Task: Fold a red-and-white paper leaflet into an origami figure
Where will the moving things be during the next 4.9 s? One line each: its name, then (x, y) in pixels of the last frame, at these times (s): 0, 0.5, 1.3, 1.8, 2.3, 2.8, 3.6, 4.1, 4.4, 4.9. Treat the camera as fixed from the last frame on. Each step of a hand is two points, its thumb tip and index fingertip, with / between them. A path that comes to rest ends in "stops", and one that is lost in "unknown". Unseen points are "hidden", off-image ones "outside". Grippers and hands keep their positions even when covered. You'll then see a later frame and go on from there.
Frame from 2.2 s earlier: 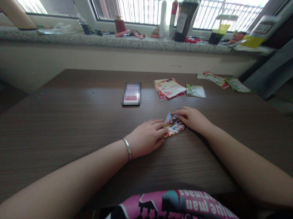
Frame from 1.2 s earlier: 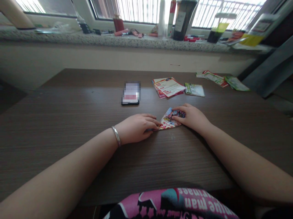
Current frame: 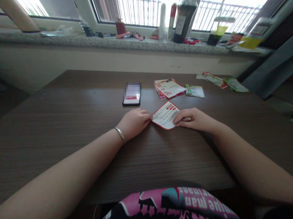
red-and-white printed paper leaflet: (167, 116) (172, 114) (173, 117) (173, 116) (173, 116) stops
left hand: (150, 120)/(152, 122) (155, 126)/(159, 124) (161, 130)/(165, 122) (162, 130)/(163, 122) (162, 130)/(163, 121) (161, 131)/(162, 122) (159, 131)/(163, 125) (156, 132)/(160, 127) (154, 131)/(158, 129) (155, 128)/(156, 129)
right hand: (178, 126)/(175, 125) (182, 116)/(185, 119) (178, 110)/(179, 111) (178, 110)/(179, 110) (174, 111)/(178, 109) (176, 110)/(180, 111) stops

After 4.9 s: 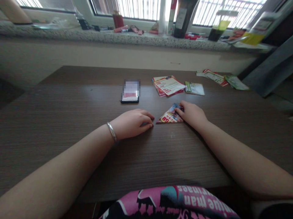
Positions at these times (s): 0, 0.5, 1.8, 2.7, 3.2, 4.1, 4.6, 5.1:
red-and-white printed paper leaflet: (173, 116) (172, 114) (171, 110) (172, 110) (170, 112) stops
left hand: (152, 126)/(153, 127) (160, 135)/(166, 121) (159, 134)/(163, 119) (158, 133)/(164, 121) (159, 133)/(165, 126) (159, 133)/(165, 126) (160, 133)/(166, 125) (160, 133)/(167, 123)
right hand: (175, 109)/(179, 109) (175, 108)/(177, 103) (168, 118)/(167, 117) (169, 119)/(167, 119) (170, 113)/(173, 111) (175, 106)/(180, 109) (177, 108)/(179, 107) (177, 107)/(173, 106)

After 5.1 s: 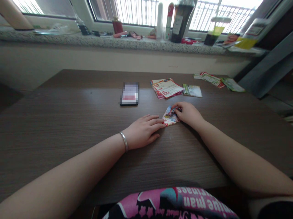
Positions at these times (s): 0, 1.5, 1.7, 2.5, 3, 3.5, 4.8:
right hand: (175, 111)/(171, 109) (170, 108)/(167, 107) (171, 109)/(167, 107) (167, 115)/(166, 112) (170, 123)/(165, 125) (174, 124)/(170, 125) (196, 118)/(194, 119)

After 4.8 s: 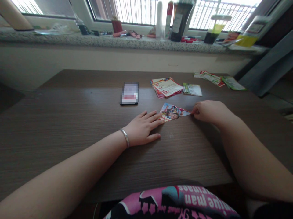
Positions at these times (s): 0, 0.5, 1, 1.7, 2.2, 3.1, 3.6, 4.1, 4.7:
right hand: (197, 115)/(194, 116) (191, 108)/(191, 108) (171, 117)/(174, 115) (170, 119)/(175, 115) (171, 119)/(175, 115) (170, 121)/(164, 121) (182, 118)/(175, 121) (193, 116)/(187, 120) (202, 116)/(196, 119)

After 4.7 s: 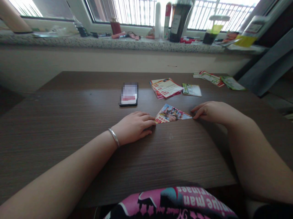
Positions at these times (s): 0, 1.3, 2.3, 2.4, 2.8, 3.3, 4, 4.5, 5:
red-and-white printed paper leaflet: (170, 114) (166, 113) (160, 125) (159, 125) (159, 125) (159, 123) (159, 121) (158, 121) (160, 117)
left hand: (152, 132)/(157, 125) (151, 136)/(157, 135) (150, 134)/(157, 118) (151, 135)/(157, 118) (153, 139)/(157, 119) (154, 135)/(156, 121) (154, 128)/(150, 126) (154, 125)/(155, 121) (150, 125)/(151, 111)
right hand: (201, 116)/(195, 120) (173, 118)/(171, 116) (169, 128)/(164, 123) (169, 131)/(163, 122) (169, 137)/(164, 122) (169, 136)/(163, 123) (168, 132)/(164, 125) (165, 128)/(167, 127) (171, 117)/(173, 118)

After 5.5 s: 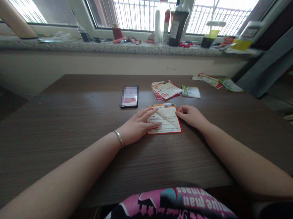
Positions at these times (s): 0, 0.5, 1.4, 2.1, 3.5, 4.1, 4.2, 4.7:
left hand: (150, 127)/(160, 125) (154, 136)/(158, 129) (152, 132)/(155, 125) (150, 133)/(155, 126) (153, 131)/(159, 130) (158, 137)/(166, 126) (158, 139)/(166, 128) (157, 139)/(164, 126)
right hand: (176, 113)/(178, 116) (175, 115)/(178, 116) (169, 135)/(161, 126) (172, 136)/(167, 133) (172, 120)/(174, 124) (171, 117)/(173, 120) (172, 117)/(174, 120) (174, 119)/(176, 120)

